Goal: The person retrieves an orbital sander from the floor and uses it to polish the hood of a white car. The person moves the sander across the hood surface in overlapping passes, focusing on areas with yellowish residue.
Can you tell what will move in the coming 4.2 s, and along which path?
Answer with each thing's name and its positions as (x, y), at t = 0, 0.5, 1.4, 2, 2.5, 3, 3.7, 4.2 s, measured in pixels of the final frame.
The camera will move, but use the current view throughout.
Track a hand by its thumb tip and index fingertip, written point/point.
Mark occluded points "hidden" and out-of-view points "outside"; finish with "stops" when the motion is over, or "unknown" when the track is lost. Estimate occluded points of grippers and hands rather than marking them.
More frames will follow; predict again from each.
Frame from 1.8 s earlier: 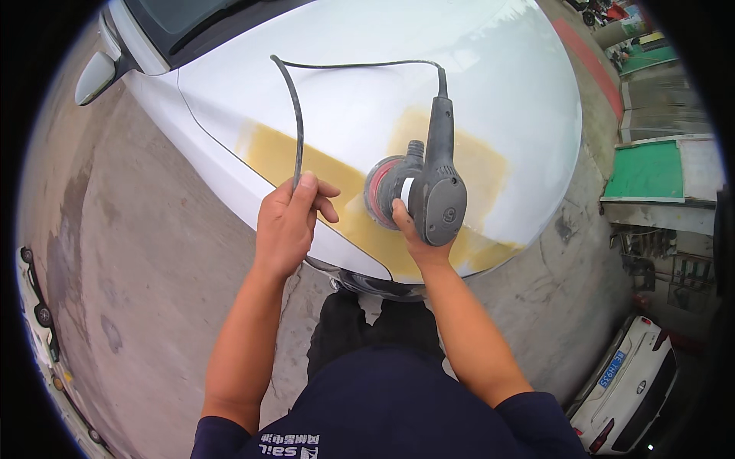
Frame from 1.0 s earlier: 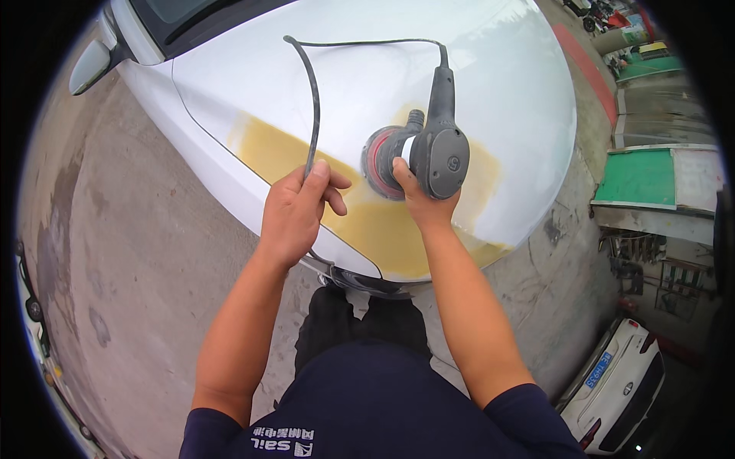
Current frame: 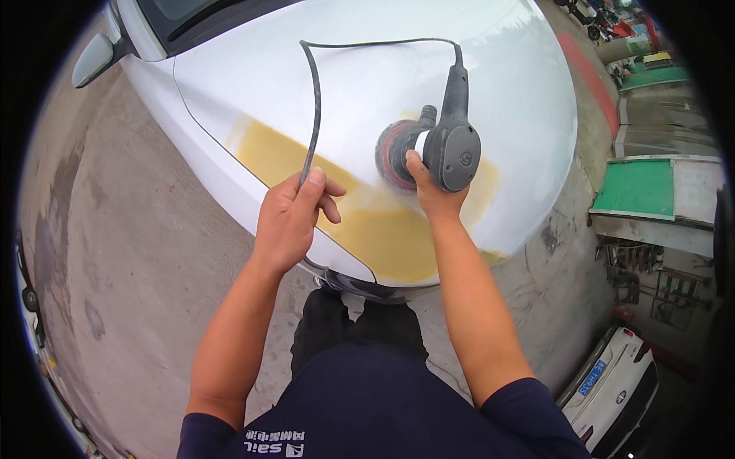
dark gray orbital sander: (436, 147) (500, 226) (438, 176) (417, 190) (422, 179) (478, 218) (371, 145) (472, 239)
black sander power cord: (305, 45) (449, 108) (294, 49) (263, 57) (270, 58) (367, 69) (245, 74) (411, 88)
left hand: (318, 168)/(338, 196) (373, 177)/(381, 204) (304, 172)/(328, 196) (304, 175)/(326, 202) (307, 172)/(330, 198) (322, 177)/(341, 204) (285, 187)/(311, 207) (362, 189)/(373, 214)
right hand: (410, 156)/(436, 140) (488, 224)/(505, 218) (412, 184)/(437, 165) (387, 203)/(415, 176) (395, 194)/(421, 168) (456, 221)/(477, 208) (341, 162)/(385, 135) (447, 242)/(469, 230)

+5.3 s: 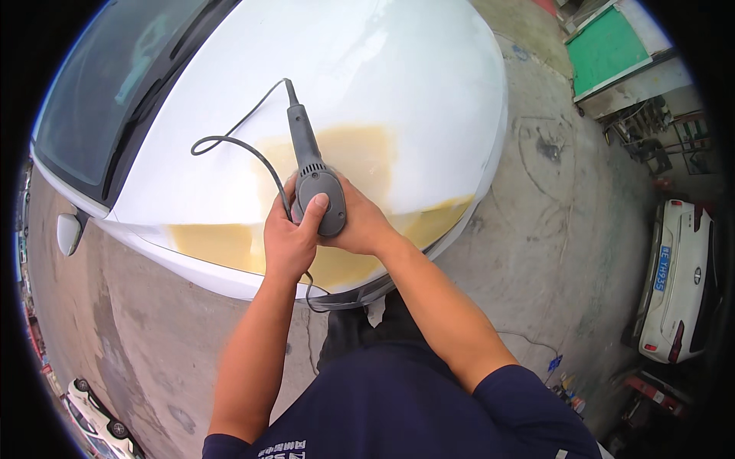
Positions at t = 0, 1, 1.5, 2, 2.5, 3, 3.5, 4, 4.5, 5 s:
dark gray orbital sander: (315, 187) (292, 114) (297, 117) (420, 121) (324, 112) (261, 112) (278, 114) (285, 106) (292, 106) (380, 122)
black sander power cord: (201, 142) (172, 180) (168, 178) (245, 120) (172, 172) (150, 198) (155, 190) (164, 186) (169, 184) (233, 159)
left hand: (324, 197)/(304, 177) (232, 257)/(250, 250) (228, 248)/(249, 244) (268, 222)/(289, 224) (234, 248)/(257, 245) (219, 262)/(241, 256) (220, 259)/(242, 255) (218, 265)/(239, 261) (228, 265)/(250, 262) (282, 265)/(301, 263)
right hand: (318, 228)/(330, 178) (290, 122)/(318, 86) (295, 116)/(322, 81) (425, 128)/(449, 103) (326, 115)/(349, 82) (255, 111)/(279, 74) (274, 113)/(299, 80) (279, 105)/(305, 75) (289, 105)/(315, 71) (385, 126)/(407, 99)

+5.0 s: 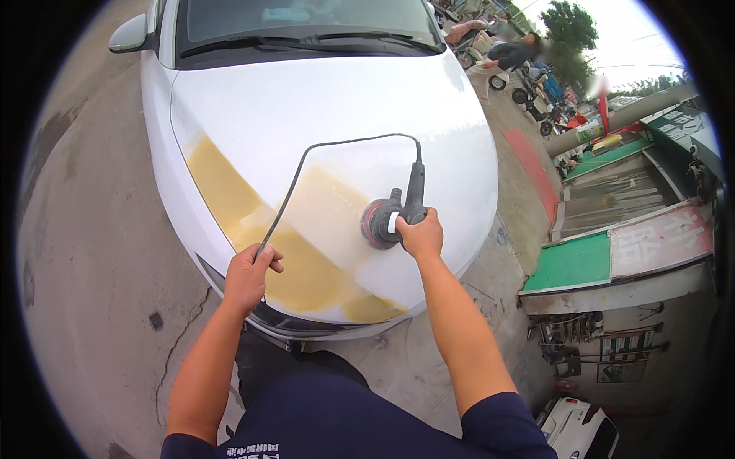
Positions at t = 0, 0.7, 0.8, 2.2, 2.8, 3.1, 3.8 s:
dark gray orbital sander: (396, 215) (360, 169) (358, 165) (372, 170) (414, 222) (408, 228) (409, 207)
black sander power cord: (309, 148) (254, 156) (254, 154) (293, 143) (337, 176) (322, 173) (342, 174)
left hand: (269, 247)/(278, 259) (236, 277)/(248, 285) (234, 277)/(246, 285) (268, 265)/(278, 276) (287, 275)/(294, 286) (296, 281)/(302, 291) (294, 280)/(301, 291)
right hand: (399, 219)/(422, 214) (358, 181)/(385, 167) (355, 175)/(382, 161) (376, 169)/(405, 161) (420, 225)/(444, 217) (416, 233)/(439, 223) (415, 209)/(439, 202)

